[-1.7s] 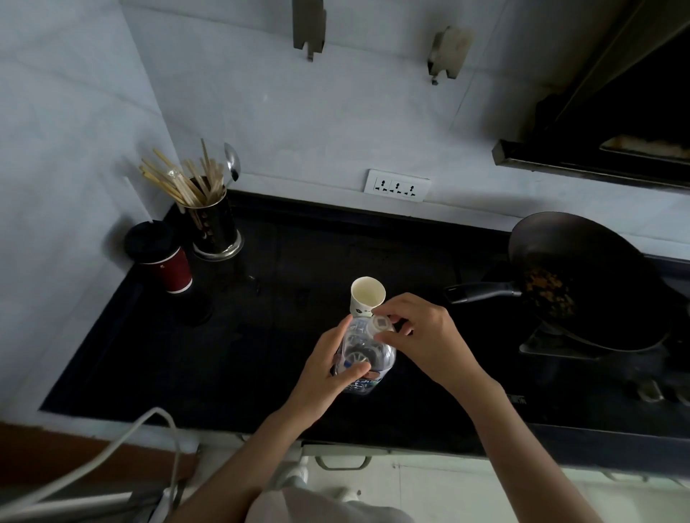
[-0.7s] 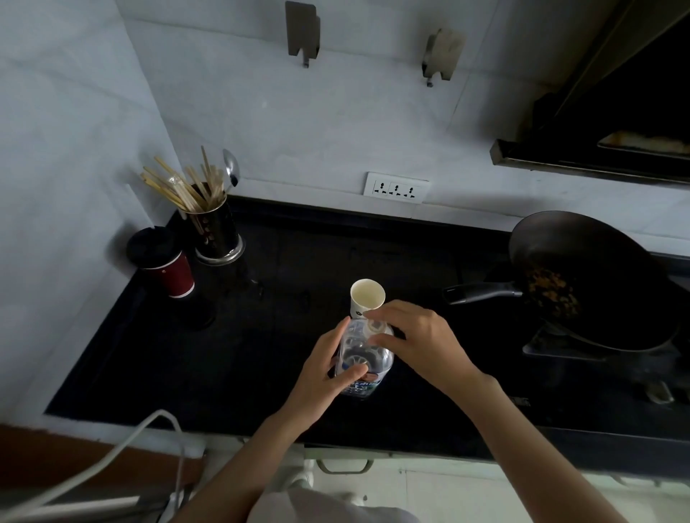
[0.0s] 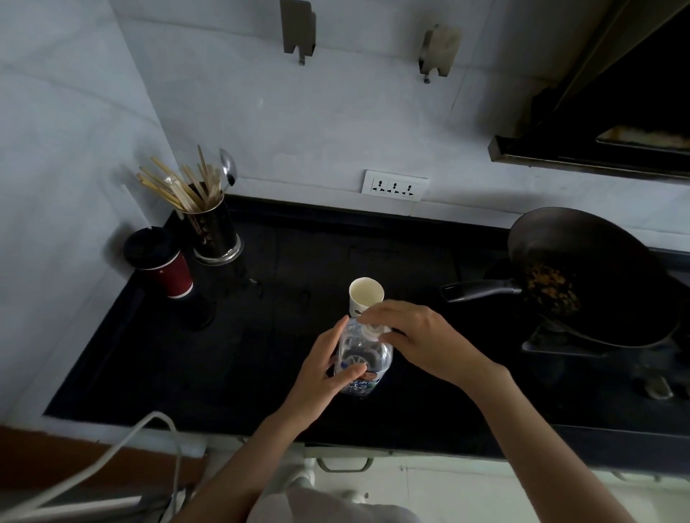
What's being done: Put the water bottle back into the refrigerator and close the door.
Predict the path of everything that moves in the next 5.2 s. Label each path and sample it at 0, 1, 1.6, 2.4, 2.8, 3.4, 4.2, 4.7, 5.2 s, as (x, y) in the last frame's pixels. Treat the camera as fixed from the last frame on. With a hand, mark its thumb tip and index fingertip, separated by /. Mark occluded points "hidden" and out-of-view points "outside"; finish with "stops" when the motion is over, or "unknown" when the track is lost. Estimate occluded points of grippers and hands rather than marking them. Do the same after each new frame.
clear plastic water bottle with white cap: (363, 356) (362, 356) (362, 355) (361, 355) (361, 355) (358, 353) (362, 349) (466, 405) outside
left hand: (366, 363)/(350, 316) (367, 364)/(351, 317) (367, 363)/(352, 317) (366, 363)/(352, 317) (366, 366)/(356, 320) (364, 364)/(353, 317) (354, 363)/(347, 312) (455, 407)/(466, 354) outside
right hand: (378, 339)/(358, 316) (368, 328)/(374, 315) (369, 331)/(365, 315) (369, 334)/(365, 318) (370, 332)/(363, 314) (365, 331)/(368, 314) (364, 365)/(396, 323) (470, 426)/(525, 409) outside

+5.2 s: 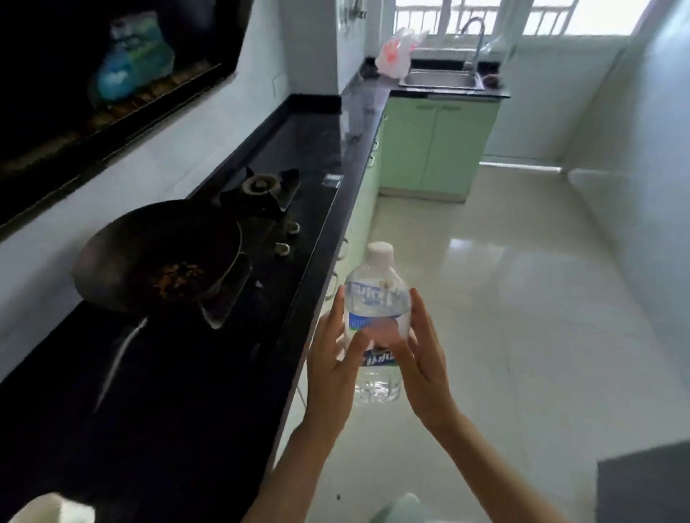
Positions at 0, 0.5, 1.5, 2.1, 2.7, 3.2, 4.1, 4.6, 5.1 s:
clear plastic water bottle with white cap: (377, 324) (573, 263) outside outside hidden hidden hidden hidden hidden
left hand: (372, 327)/(344, 284) (570, 255)/(545, 224) outside outside unknown
right hand: (392, 327)/(408, 286) (595, 268)/(623, 241) outside unknown

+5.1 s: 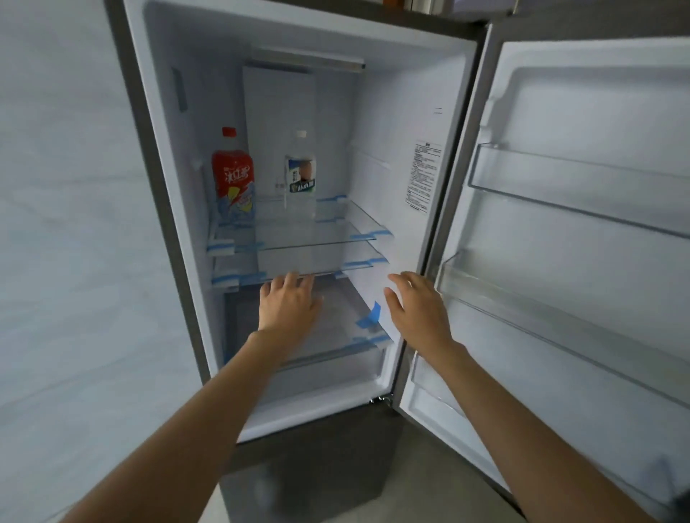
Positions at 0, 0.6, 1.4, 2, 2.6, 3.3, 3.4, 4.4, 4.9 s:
gray refrigerator door with white inner shelves: (571, 253) (571, 253) (571, 253) (602, 278) (614, 318) (511, 365) (504, 374) (323, 233) (313, 207)
left hand: (319, 293)/(308, 274) (457, 383)/(451, 350) outside outside outside/(676, 439) outside/(438, 521) outside (196, 500)/(204, 448) (182, 434)/(180, 395)
right hand: (390, 290)/(393, 280) (582, 433)/(586, 411) outside outside outside outside outside (172, 391)/(173, 338) (162, 331)/(162, 272)

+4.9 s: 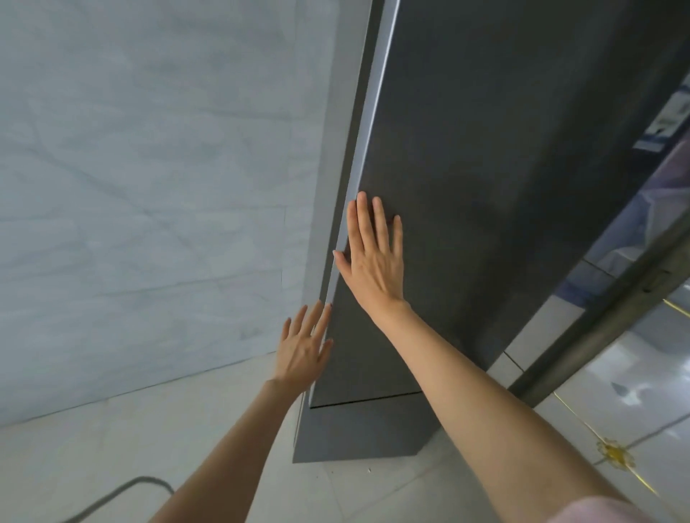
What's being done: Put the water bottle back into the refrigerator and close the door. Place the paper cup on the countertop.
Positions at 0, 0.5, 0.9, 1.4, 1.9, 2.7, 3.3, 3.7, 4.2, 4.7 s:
gray refrigerator door with white inner shelves: (485, 173) (479, 183) (466, 251) (466, 251) (466, 251) hidden hidden hidden hidden hidden
left hand: (328, 339)/(325, 309) (325, 325)/(322, 297) (354, 361)/(356, 335) (497, 502)/(503, 469) outside outside outside unknown
right hand: (340, 252)/(359, 203) (349, 238)/(358, 206) (463, 349)/(461, 338) outside outside unknown

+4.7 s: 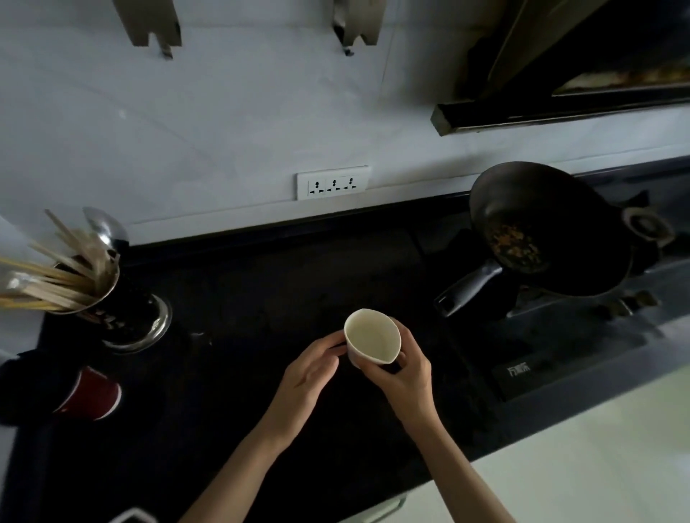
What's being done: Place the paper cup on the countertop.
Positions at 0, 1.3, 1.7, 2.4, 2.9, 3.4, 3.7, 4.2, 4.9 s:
white paper cup: (372, 338) outside outside outside outside outside outside outside outside
left hand: (340, 355)/(351, 332) outside outside outside outside outside outside outside outside
right hand: (355, 358)/(378, 321) outside outside outside outside outside outside outside outside

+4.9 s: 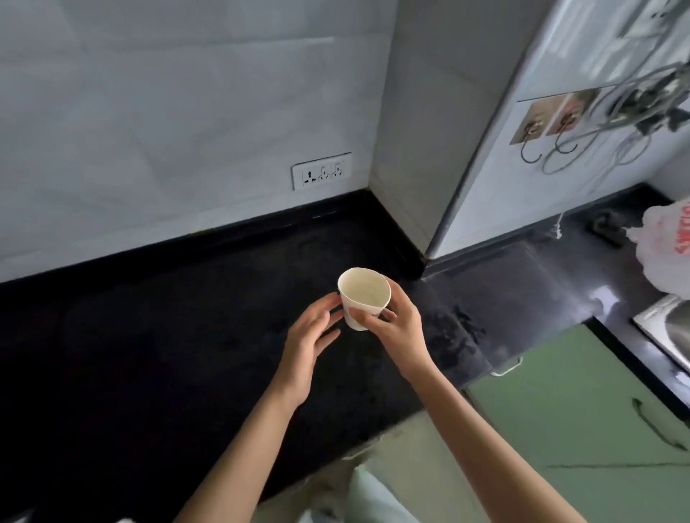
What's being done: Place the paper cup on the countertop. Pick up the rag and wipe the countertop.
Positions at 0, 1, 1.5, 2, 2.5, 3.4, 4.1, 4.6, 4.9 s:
white paper cup: (363, 297) (335, 227) (337, 230) (335, 234) (335, 234) (335, 234) hidden hidden hidden
left hand: (328, 310)/(342, 293) (321, 235)/(324, 226) (321, 237)/(322, 232) (317, 243)/(312, 232) (311, 299)/(305, 276) (493, 520)/(483, 476) outside outside outside
right hand: (353, 310)/(367, 278) (330, 239)/(335, 217) (332, 242)/(340, 220) (353, 230)/(358, 213) (383, 290)/(388, 273) outside outside outside outside

